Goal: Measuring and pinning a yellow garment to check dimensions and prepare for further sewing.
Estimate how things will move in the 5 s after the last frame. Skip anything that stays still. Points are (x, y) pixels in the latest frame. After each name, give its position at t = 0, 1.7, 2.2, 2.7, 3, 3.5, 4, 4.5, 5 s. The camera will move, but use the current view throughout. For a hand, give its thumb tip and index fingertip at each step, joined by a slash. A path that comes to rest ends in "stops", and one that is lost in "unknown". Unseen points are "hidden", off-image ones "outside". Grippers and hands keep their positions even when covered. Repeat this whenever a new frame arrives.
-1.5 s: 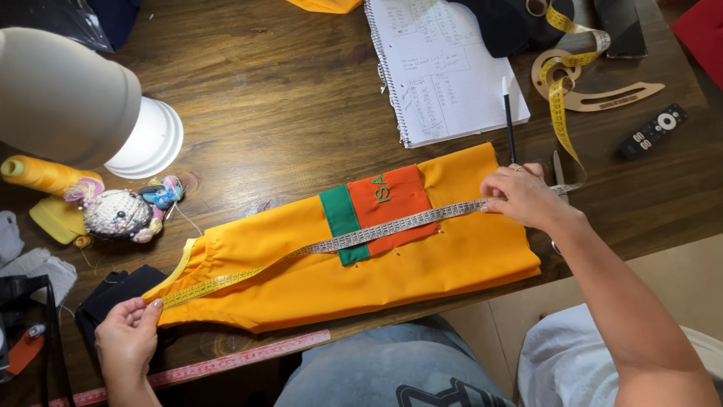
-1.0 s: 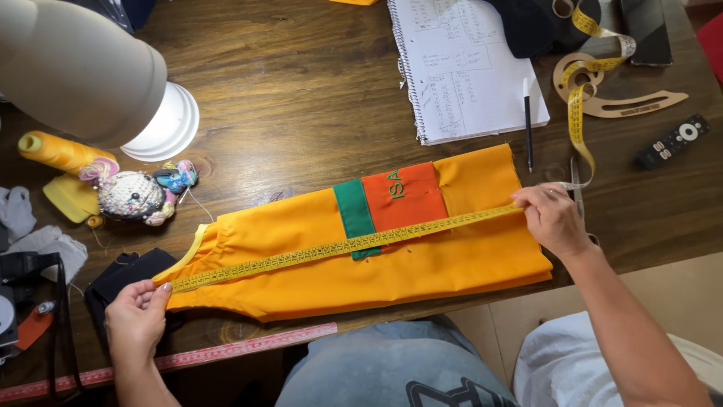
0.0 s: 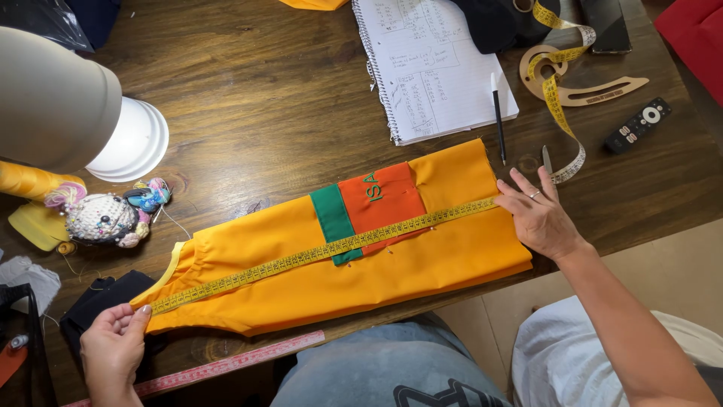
yellow garment with orange and green pocket: (336, 249) (336, 249) (336, 249) (336, 249) (336, 249) (342, 256) (350, 254) (343, 259) (345, 261)
yellow measuring tape: (382, 233) (387, 236) (384, 238) (381, 241) (374, 234) (554, 146) (567, 138) stops
right hand: (524, 204)/(501, 199) (488, 213)/(493, 208) (480, 222)/(497, 217) (469, 220)/(473, 198) (472, 196)/(466, 185) (539, 129)/(565, 77) (520, 257)/(495, 244) (440, 187)/(447, 152) (417, 142)/(385, 124)

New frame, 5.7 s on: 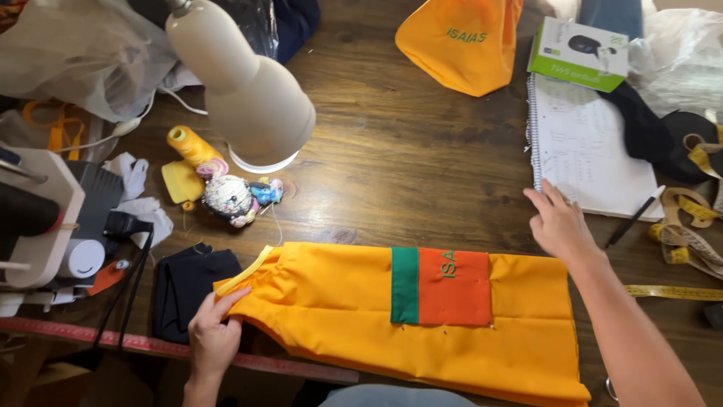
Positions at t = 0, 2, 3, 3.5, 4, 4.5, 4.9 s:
yellow garment with orange and green pocket: (407, 317) (450, 262) (430, 244) (427, 242) (429, 243) (425, 246) (432, 246)
spiral notebook: (587, 149) (522, 118) stops
crocheted doll pincushion: (227, 196) (227, 196) (227, 196) (181, 180) (176, 186) stops
left hand: (234, 309)/(246, 287) (308, 299)/(318, 269) (335, 241)/(333, 229) (213, 196)/(211, 190) (266, 190)/(281, 178) (288, 179)/(282, 166) (293, 198)/(284, 170)
right hand: (539, 221)/(525, 195) (533, 370)/(513, 356) (372, 128)/(370, 116) (328, 218)/(326, 185) (329, 221)/(326, 186) stops

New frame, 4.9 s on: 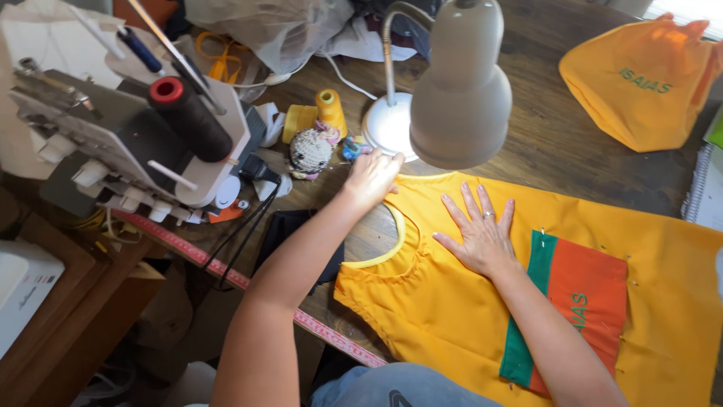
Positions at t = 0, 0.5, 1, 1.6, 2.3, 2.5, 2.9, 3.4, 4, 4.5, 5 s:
yellow garment with orange and green pocket: (531, 292) (536, 299) (521, 303) (519, 299) (519, 299) (519, 299) (514, 286) (507, 276) stops
yellow measuring tape: outside outside outside outside (709, 378) (484, 228) (453, 198) (588, 286) (572, 277) (568, 277) (582, 284)
left hand: (403, 194)/(404, 164) (440, 248)/(418, 210) (471, 277)/(461, 226) (501, 343)/(508, 291) (523, 269)/(522, 270) (443, 214)/(446, 212) (392, 178)/(379, 172) (382, 168)/(381, 160) (375, 164)/(378, 150) stops
right hand: (436, 234)/(442, 198) (454, 217)/(457, 188) (574, 344)/(619, 333) outside (531, 280)/(535, 279) (503, 242)/(505, 242) (467, 212)/(473, 208) (411, 175)/(409, 170) (379, 167)/(384, 175) (377, 168)/(382, 177) (399, 178)/(406, 174)

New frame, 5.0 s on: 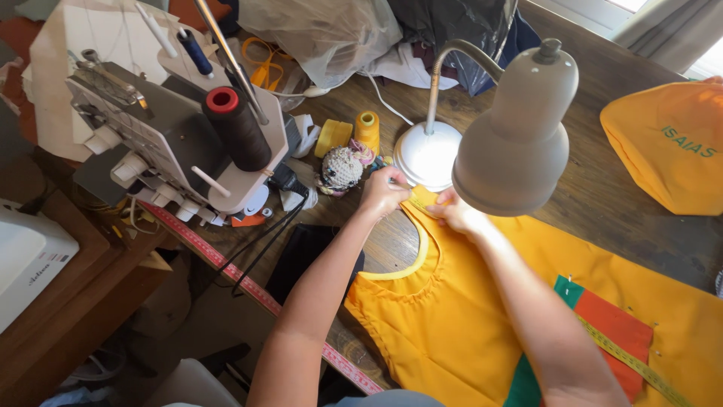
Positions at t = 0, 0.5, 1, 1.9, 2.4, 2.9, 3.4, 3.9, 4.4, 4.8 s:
yellow garment with orange and green pocket: (531, 326) (544, 344) (557, 357) (650, 386) stops
yellow measuring tape: (616, 353) (549, 253) (594, 282) (620, 290) (613, 288) (618, 287) (605, 281) (592, 288) (589, 300) (591, 300)
left hand: (408, 193)/(406, 181) (403, 185)/(400, 181) (392, 183)/(385, 181) (395, 187)/(386, 191) (392, 187)/(383, 192) (385, 186)/(377, 189) (381, 187)/(377, 187) (380, 193)/(383, 197) (381, 196)/(380, 201) (385, 197)/(388, 196)
right hand: (429, 209)/(436, 206) (587, 276)/(593, 260) (682, 327)/(700, 313) (721, 383)/outside outside (712, 326)/outside (633, 331)/(638, 296) (619, 341)/(657, 316) (636, 359)/(673, 342) (653, 358)/(692, 359)

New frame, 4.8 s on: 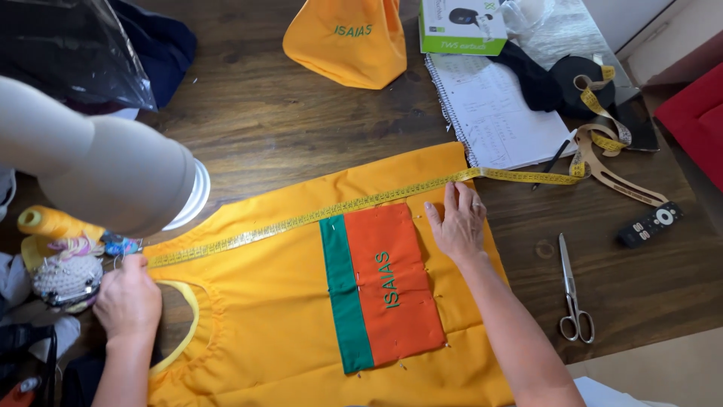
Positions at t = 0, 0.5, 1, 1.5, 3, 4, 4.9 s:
yellow garment with orange and green pocket: (339, 294) (354, 264) (357, 234) (355, 225) (352, 227) (357, 217) (359, 210)
yellow measuring tape: (367, 201) (407, 183) stops
left hand: (144, 264)/(146, 262) (448, 180)/(457, 175) (447, 179)/(454, 168) (454, 165)/(467, 157) (438, 168)/(459, 164) (470, 149)/(466, 172) (458, 155)/(454, 158)
right hand: (430, 205)/(452, 184) (449, 199)/(452, 186) (457, 201)/(478, 195) (459, 191)/(477, 182) (441, 193)/(470, 189) (451, 191)/(476, 177) (447, 186)/(468, 183)

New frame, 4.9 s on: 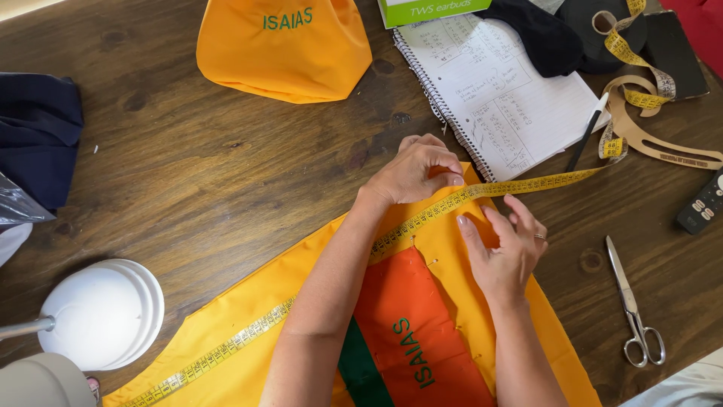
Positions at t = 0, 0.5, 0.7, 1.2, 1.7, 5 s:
yellow measuring tape: (401, 231) (401, 231) (401, 231) (401, 231) (406, 228) (353, 211)
left hand: (465, 180)/(460, 182) (463, 186)/(461, 182) (453, 182)/(447, 180) (459, 182)/(453, 178) (456, 207)/(447, 184) outside
right hand: (459, 222)/(484, 211) (467, 216)/(470, 214) (470, 214)/(472, 211) (467, 212)/(480, 212) (467, 212)/(467, 206) unknown

